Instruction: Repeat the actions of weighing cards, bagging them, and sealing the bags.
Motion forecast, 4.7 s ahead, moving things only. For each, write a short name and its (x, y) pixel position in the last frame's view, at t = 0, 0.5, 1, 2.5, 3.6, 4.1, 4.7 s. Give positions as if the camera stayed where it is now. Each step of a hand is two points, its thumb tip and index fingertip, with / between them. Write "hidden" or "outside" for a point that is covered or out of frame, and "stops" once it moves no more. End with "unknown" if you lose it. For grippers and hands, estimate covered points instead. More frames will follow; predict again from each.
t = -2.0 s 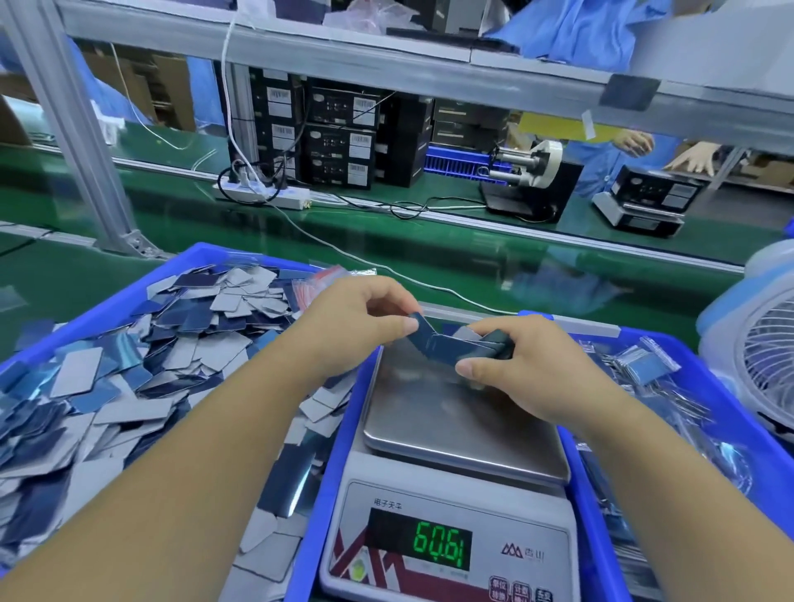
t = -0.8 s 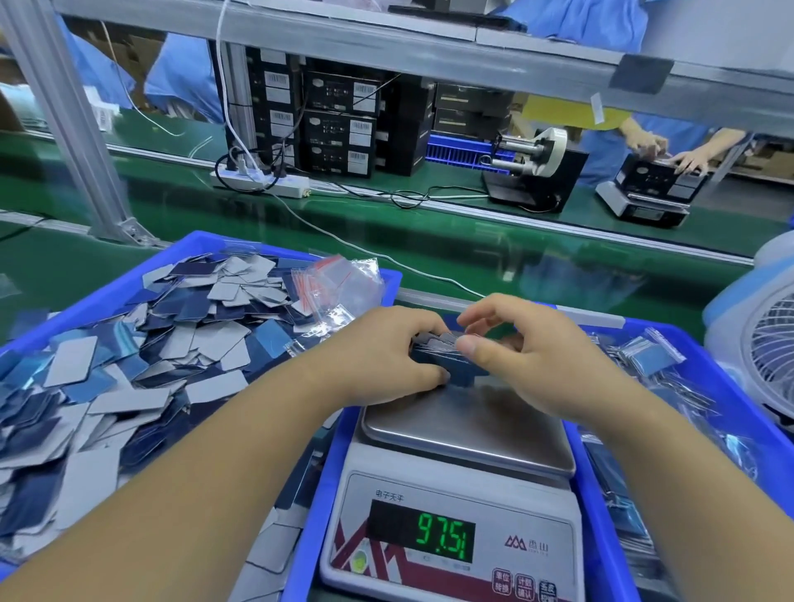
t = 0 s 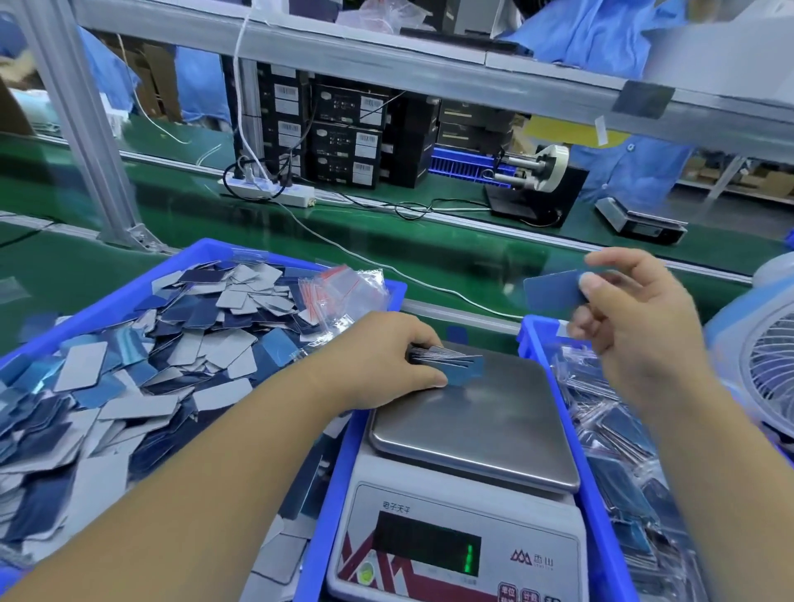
stack of blue and white cards: (449, 365) (464, 370) (459, 363) (460, 359) (476, 307) (484, 302) (470, 366)
small clear zip bag: hidden hidden hidden (340, 322) (434, 294) (435, 301) (413, 286)
left hand: (446, 373)/(443, 363) (460, 382)/(465, 355) (457, 381)/(466, 304) (303, 316)/(306, 323) (472, 352)/(479, 354) (471, 338)/(444, 362) (457, 315)/(435, 340)
right hand: (580, 279)/(587, 261) (483, 348)/(480, 366) (461, 372)/(451, 346) (466, 369)/(457, 360) (479, 334)/(472, 304) (479, 324)/(483, 296) (475, 378)/(464, 367)

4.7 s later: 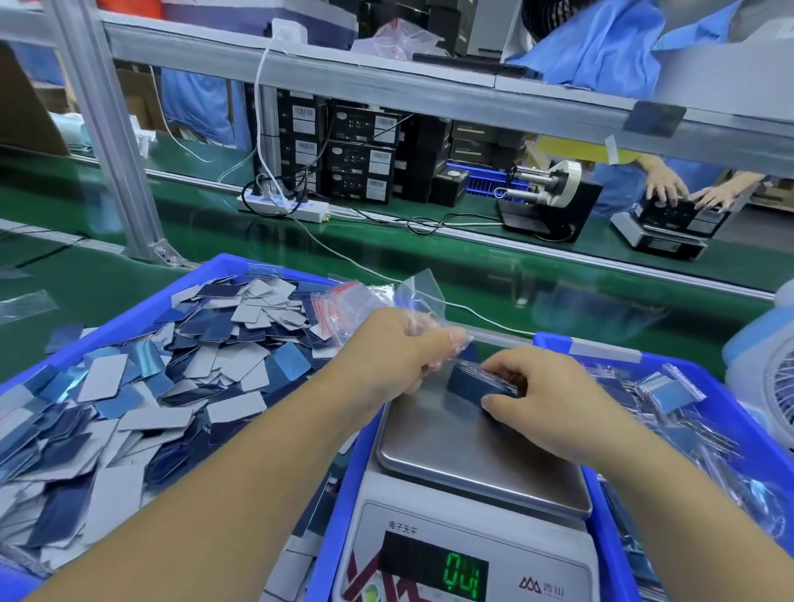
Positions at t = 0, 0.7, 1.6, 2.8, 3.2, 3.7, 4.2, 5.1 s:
stack of blue and white cards: (479, 384) (477, 339) (489, 334) (445, 313) (437, 317) (463, 341) (460, 388) (474, 384)
small clear zip bag: (422, 304) (412, 291) (435, 287) (450, 305) (448, 311) (466, 332) (460, 379) (474, 376)
left hand: (466, 333)/(444, 358) (457, 295)/(453, 331) (467, 326)/(478, 326) (493, 349)/(461, 369) (488, 342)/(486, 341) (467, 355)/(465, 318) (478, 378)/(483, 342) (458, 350)/(456, 352)
right hand: (484, 397)/(473, 385) (478, 364)/(469, 336) (486, 358)/(473, 332) (484, 356)/(486, 349) (482, 341)/(476, 337) (488, 340)/(500, 323) (486, 372)/(486, 376) (498, 349)/(522, 332)

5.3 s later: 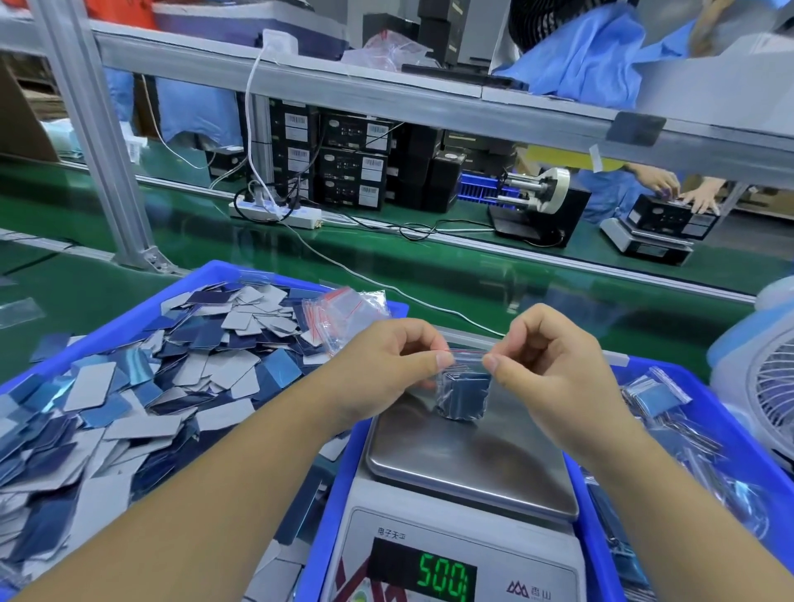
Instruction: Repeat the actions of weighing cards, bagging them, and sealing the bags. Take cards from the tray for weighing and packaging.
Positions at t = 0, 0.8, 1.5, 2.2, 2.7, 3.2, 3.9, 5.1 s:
stack of blue and white cards: (464, 393) (456, 398) (475, 408) (480, 410) (477, 409) (477, 410) (506, 391) hidden
small clear zip bag: (464, 385) (456, 388) (471, 395) (475, 404) (474, 405) (473, 406) (496, 384) hidden
left hand: (455, 357)/(455, 361) (465, 364)/(462, 366) (440, 366)/(441, 371) (443, 365)/(451, 354) (412, 344)/(422, 315) (411, 357)/(426, 340) (390, 350)/(407, 350) (268, 293)/(276, 299)
right hand: (486, 359)/(504, 351) (473, 362)/(490, 350) (485, 368)/(525, 358) (489, 375)/(500, 376) (472, 370)/(484, 374) (465, 371)/(479, 373) (518, 403)/(504, 365) (511, 443)/(539, 460)

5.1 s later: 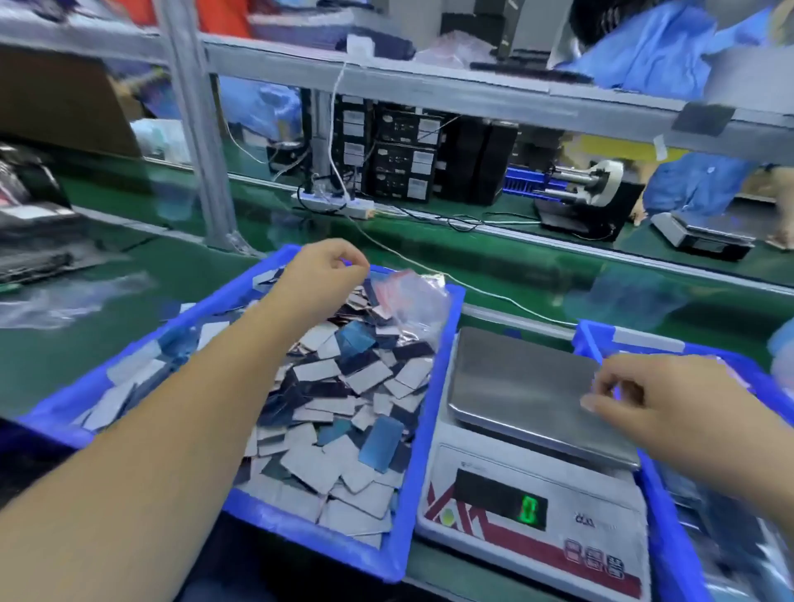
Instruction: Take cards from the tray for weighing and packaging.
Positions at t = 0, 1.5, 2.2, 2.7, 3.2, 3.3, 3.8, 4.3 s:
handful of blue and white cards: hidden hidden (367, 353) (364, 347) (378, 395) (377, 396) (358, 383) (353, 364)
single white card: hidden hidden hidden hidden hidden hidden (401, 383) (403, 355)
left hand: (359, 267)/(368, 272) (365, 324)/(367, 324) (356, 346)/(355, 362) (359, 338)/(366, 343) (377, 414)/(383, 380) (376, 417)/(384, 376) (360, 386)/(353, 380) (362, 367)/(360, 366)
right hand: (579, 401)/(608, 413) (369, 338)/(373, 331) (411, 371)/(392, 360) (426, 294)/(416, 289) (404, 400)/(393, 373) (403, 406)/(392, 374) (395, 399)/(396, 372) (404, 352)/(400, 347)

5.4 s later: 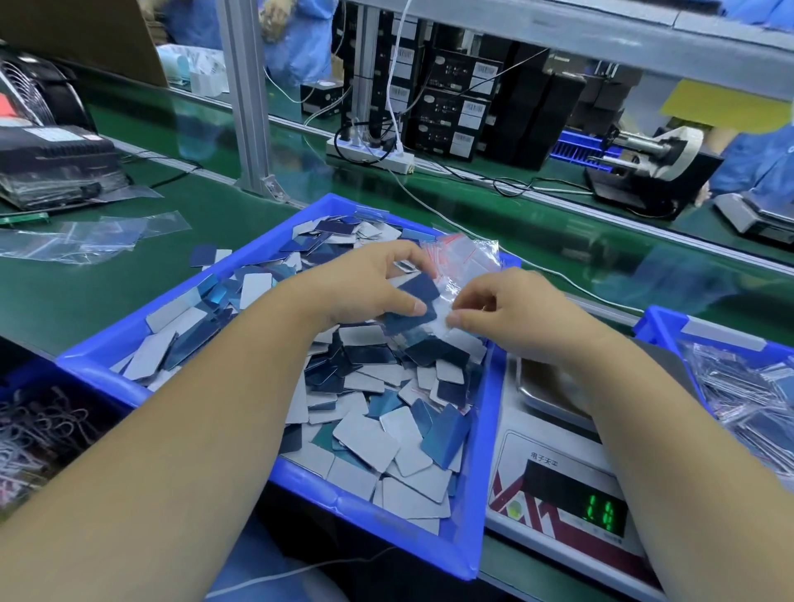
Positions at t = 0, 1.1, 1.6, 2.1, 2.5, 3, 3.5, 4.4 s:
handful of blue and white cards: (411, 304) (401, 293) (399, 295) (394, 283) (387, 268) (391, 277) (393, 281) (395, 283)
left hand: (424, 306)/(435, 279) (410, 291)/(407, 283) (413, 295)/(410, 284) (404, 279)/(401, 269) (395, 268)/(394, 255) (398, 281)/(398, 272) (400, 283)/(398, 276) (400, 287)/(400, 279)
right hand: (446, 313)/(456, 320) (440, 379)/(428, 351) (425, 358)/(441, 359) (447, 313)/(454, 327) (446, 382)/(415, 345) (453, 407)/(429, 362) (447, 412)/(424, 362) (442, 424)/(424, 385)

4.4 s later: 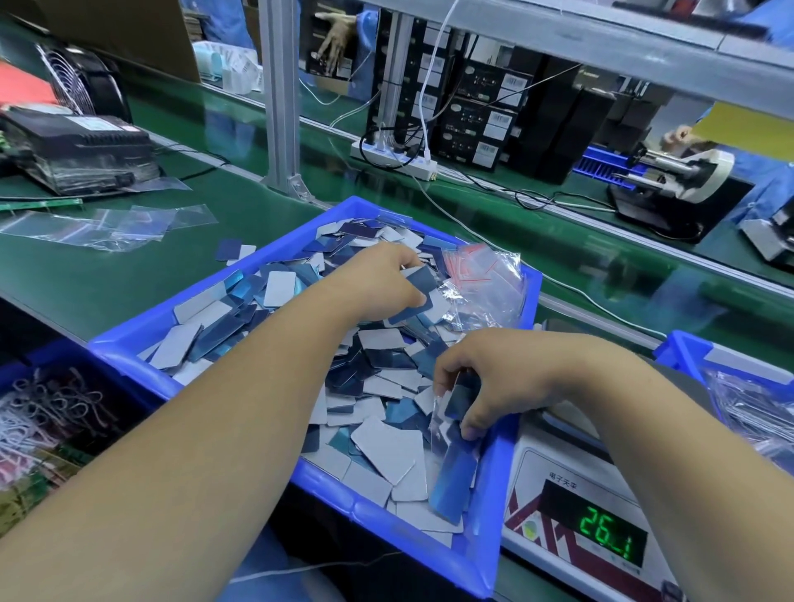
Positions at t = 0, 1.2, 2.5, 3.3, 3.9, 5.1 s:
handful of blue and white cards: (418, 290) (426, 255) (443, 349) (443, 338) (441, 303) (437, 258)
single dark blue card: hidden hidden (473, 369) (483, 335) (496, 313) hidden
left hand: (422, 294)/(423, 287) (434, 260)/(434, 246) (448, 361)/(447, 338) (443, 361)/(444, 328) (445, 304)/(459, 286) (437, 252)/(446, 230)
right hand: (458, 435)/(442, 395) (453, 347)/(457, 319) (461, 396)/(483, 362) (486, 344)/(501, 337) (484, 323)/(484, 314) (449, 313)/(463, 283)

